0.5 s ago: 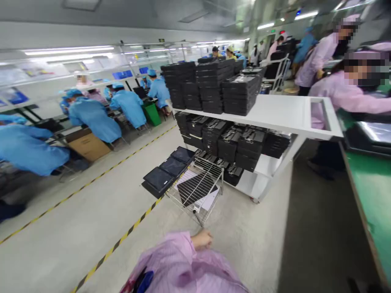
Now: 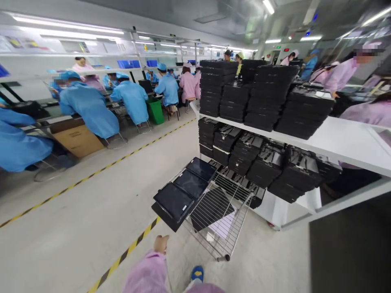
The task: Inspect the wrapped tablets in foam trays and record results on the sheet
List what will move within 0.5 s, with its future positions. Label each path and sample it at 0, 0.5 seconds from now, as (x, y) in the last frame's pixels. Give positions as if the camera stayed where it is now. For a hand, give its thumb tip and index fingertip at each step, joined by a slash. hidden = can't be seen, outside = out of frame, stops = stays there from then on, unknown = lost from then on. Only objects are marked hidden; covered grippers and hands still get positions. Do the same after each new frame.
left hand: (169, 231)/(166, 234) (173, 215)/(176, 218)

